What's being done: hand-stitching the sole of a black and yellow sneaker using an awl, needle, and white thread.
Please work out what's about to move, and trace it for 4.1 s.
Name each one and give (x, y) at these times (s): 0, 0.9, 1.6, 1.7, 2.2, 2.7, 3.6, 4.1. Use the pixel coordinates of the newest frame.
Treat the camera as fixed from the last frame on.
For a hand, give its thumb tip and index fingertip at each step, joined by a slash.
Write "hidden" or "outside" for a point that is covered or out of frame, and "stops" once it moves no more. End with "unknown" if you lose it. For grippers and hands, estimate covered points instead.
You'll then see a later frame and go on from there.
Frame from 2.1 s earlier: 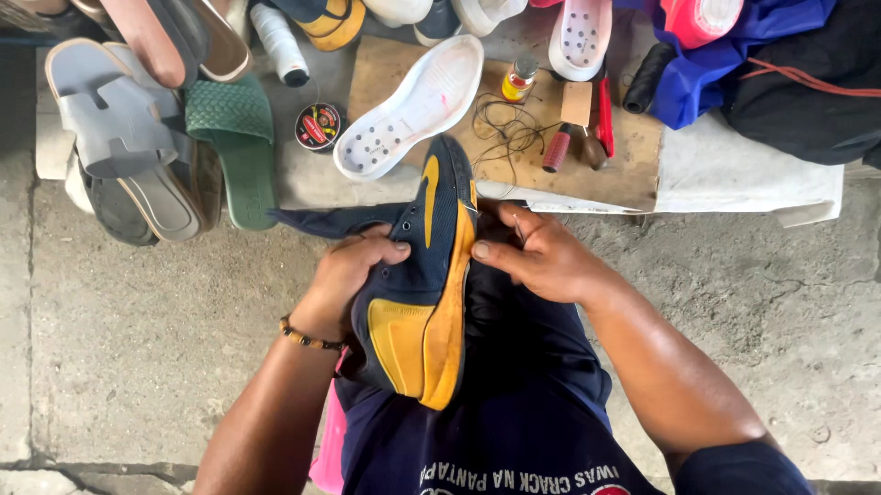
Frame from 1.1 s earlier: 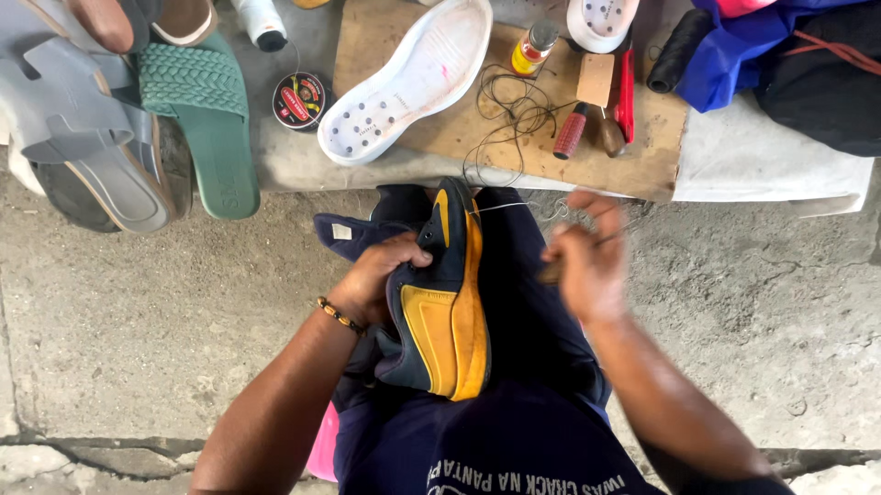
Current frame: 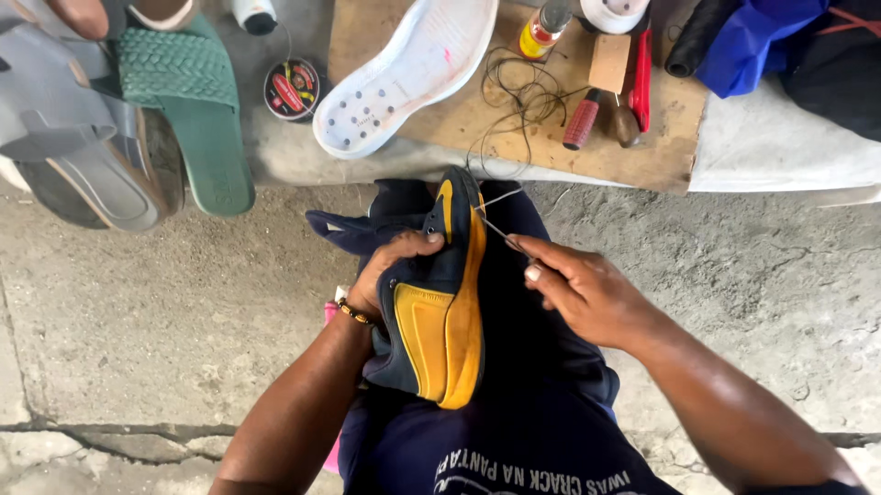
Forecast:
black and yellow sneaker: (438, 296) (437, 284) (437, 284) (437, 283) (439, 282) (440, 283) (440, 278) (441, 286)
wooden-handled stitching awl: (512, 243) (507, 184) (505, 181) (505, 181) (492, 169) (481, 169) (479, 167) (504, 198)
white thread: (501, 197) (501, 197) (501, 197) (501, 197) (501, 197) (501, 197) (501, 197) (388, 228)
left hand: (441, 239)/(449, 245) (459, 242)/(463, 232) (459, 239)/(463, 229) (460, 239)/(463, 231) (467, 242)/(465, 237) (471, 249)/(467, 248) (470, 234)/(469, 235) (329, 245)/(347, 244)
right hand: (533, 271)/(513, 241) (541, 242)/(511, 217) (541, 241)/(510, 214) (541, 241)/(510, 215) (549, 230)/(508, 216) (539, 228)/(498, 213) (528, 216)/(492, 207) (522, 220)/(524, 216)

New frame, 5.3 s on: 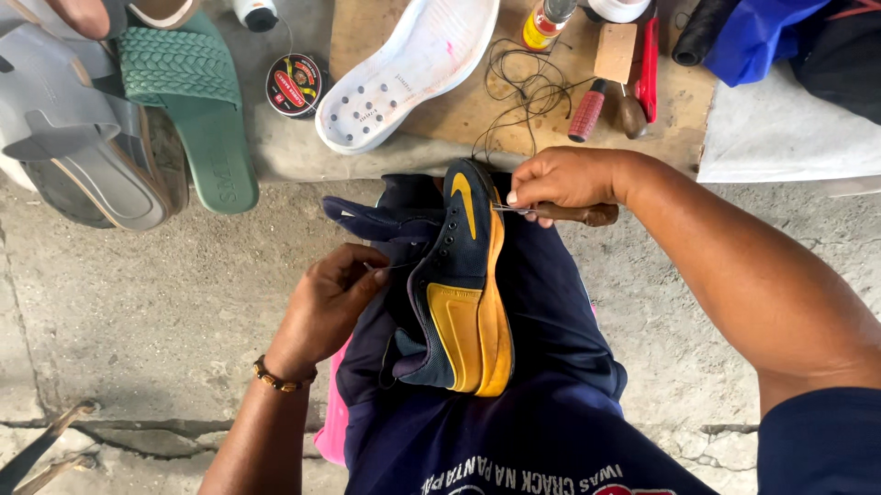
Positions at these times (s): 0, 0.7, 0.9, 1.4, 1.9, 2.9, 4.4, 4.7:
wooden-handled stitching awl: (564, 212) (561, 219) (543, 211) (543, 211) (550, 219) (565, 236) (658, 231) hidden
white thread: (504, 206) (502, 205) (511, 192) (515, 178) (517, 187) (520, 201) (562, 173) (621, 140)
left hand: (384, 275)/(387, 260) (415, 267)/(421, 251) (414, 267)/(418, 252) (351, 285)/(364, 279) (448, 241)/(464, 234) (451, 237)/(442, 221) (405, 232)/(404, 238) (411, 229)/(416, 231)
right hand: (516, 202)/(518, 209) (518, 204)/(511, 208) (541, 177)/(542, 191) (538, 174)/(549, 138) (502, 214)/(526, 214) (561, 199)/(551, 230) (667, 179)/(635, 168) unknown

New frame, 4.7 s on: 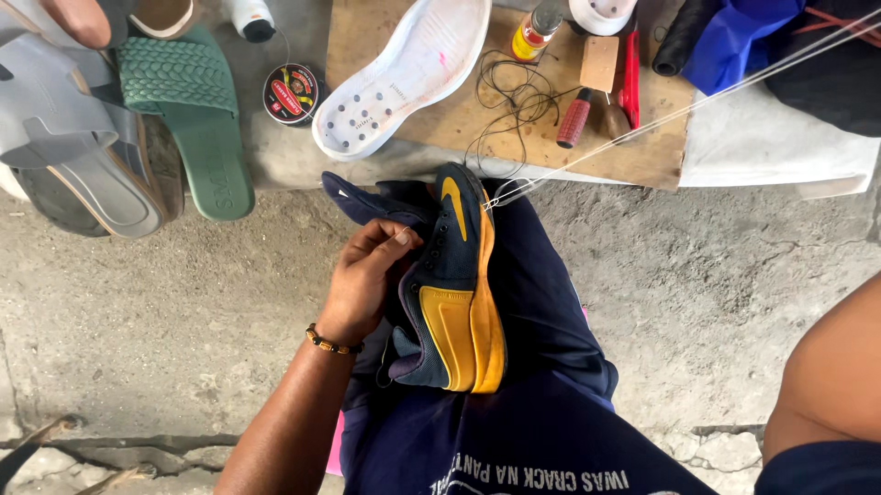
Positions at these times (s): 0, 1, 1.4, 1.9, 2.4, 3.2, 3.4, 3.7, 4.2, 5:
wooden-handled stitching awl: hidden hidden hidden hidden hidden (511, 215) (513, 214) (514, 215) (516, 222) (507, 263)
white thread: (606, 147) (589, 156) stops
left hand: (406, 235)/(411, 236) (423, 252)/(435, 241) (418, 243)/(404, 252) (346, 240)/(331, 260) (449, 232)/(464, 238) (456, 257)/(467, 250) (456, 257)/(468, 250) (457, 257)/(468, 249) (456, 254)/(467, 248) (443, 258)/(450, 255)

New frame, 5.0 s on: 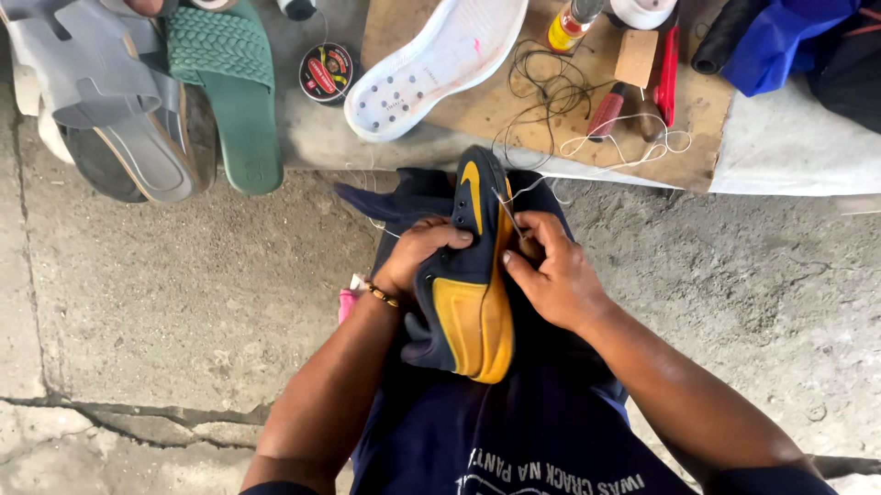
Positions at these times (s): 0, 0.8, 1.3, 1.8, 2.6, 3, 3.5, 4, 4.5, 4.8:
wooden-handled stitching awl: (526, 241) (526, 219) (525, 216) (513, 208) (508, 207) (524, 203) (517, 203) (521, 203) (526, 204) (544, 190)
left hand: (460, 242)/(467, 240) (470, 243)/(480, 237) (474, 243)/(482, 233) (479, 239)/(481, 228) (490, 230)/(487, 222) (416, 238)/(412, 224) (384, 235)/(392, 236) (462, 224)/(473, 223) (469, 235)/(468, 237) (467, 219)/(464, 229)
right hand: (504, 260)/(517, 221) (555, 242)/(534, 213) (563, 240)/(535, 216) (563, 227)/(519, 210) (546, 221)/(508, 207) (544, 214)/(534, 204) (533, 214)/(539, 213) (510, 209)/(532, 212) (514, 210)/(552, 211) (507, 216)/(559, 211)

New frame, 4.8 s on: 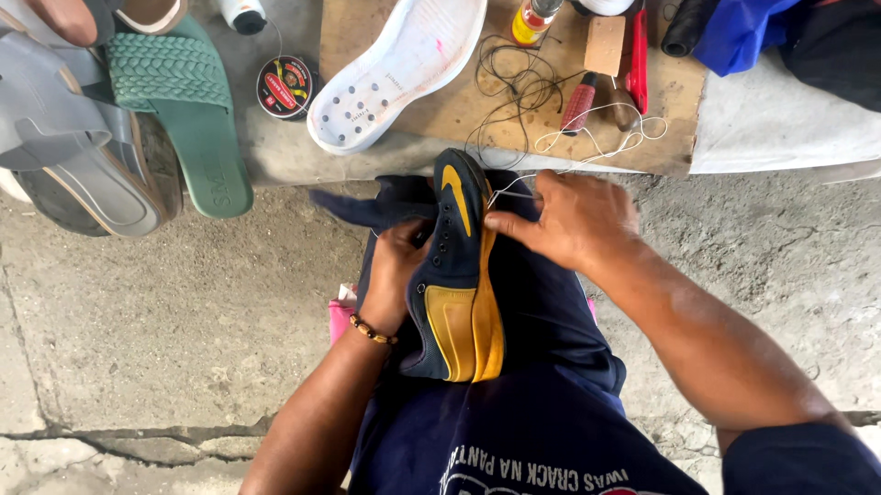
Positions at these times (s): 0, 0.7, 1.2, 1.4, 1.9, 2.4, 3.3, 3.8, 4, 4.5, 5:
wooden-handled stitching awl: (523, 195) (509, 207) (513, 210) (515, 215) (716, 160) (512, 204) (511, 207) (509, 209) hidden hidden hidden
white thread: (595, 144) (591, 148) (589, 148) (592, 145) (575, 169) (498, 201) (503, 196) (492, 205) (497, 208) (498, 209) (509, 193)
left hand: (449, 228)/(447, 237) (388, 236)/(374, 252) (405, 235)/(388, 258) (398, 232)/(383, 259) (378, 231)/(367, 255) (384, 218)/(379, 243) (408, 220)/(395, 230) (421, 230)/(421, 232) (424, 240)/(437, 234) (388, 233)/(373, 256) (413, 234)/(418, 239)
right hand: (487, 226)/(540, 215) (521, 220)/(511, 207) (534, 213)/(524, 205) (530, 220)/(518, 213) (765, 98)/(744, 92) (508, 208)/(502, 197) (534, 206)/(533, 196) (500, 222)/(495, 206) (478, 232)/(509, 228) (475, 227)/(516, 233) (508, 220)/(529, 175)

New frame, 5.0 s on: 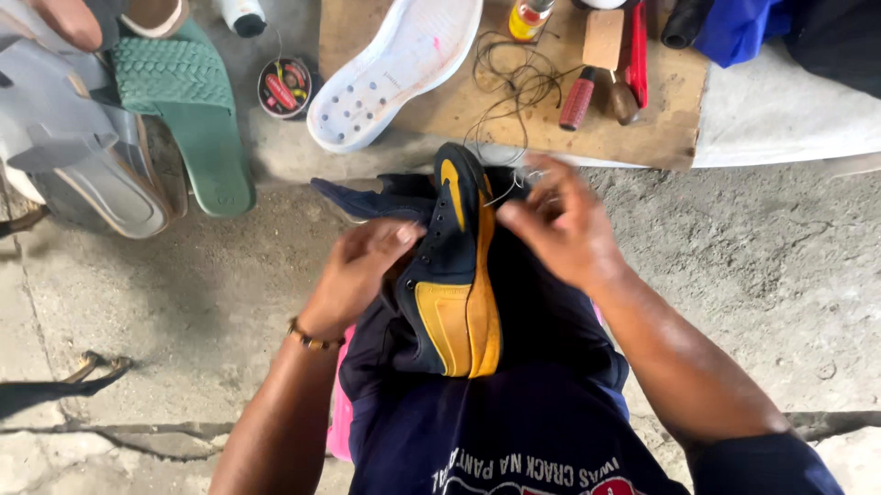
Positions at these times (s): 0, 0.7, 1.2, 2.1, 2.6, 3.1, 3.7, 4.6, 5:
wooden-handled stitching awl: hidden (524, 235) (502, 226) (500, 226) (499, 222) (499, 224) (499, 223) (484, 218) (481, 216)
left hand: (413, 230)/(419, 235) (434, 272)/(459, 238) (454, 260)/(460, 248) stops
right hand: (507, 215)/(528, 170) (542, 262)/(525, 231) (534, 249)/(505, 219) (534, 247)/(506, 221) (537, 241)/(505, 218) (537, 244)/(505, 219) (539, 243)/(508, 219) (529, 226)/(491, 219) (522, 232)/(488, 229)

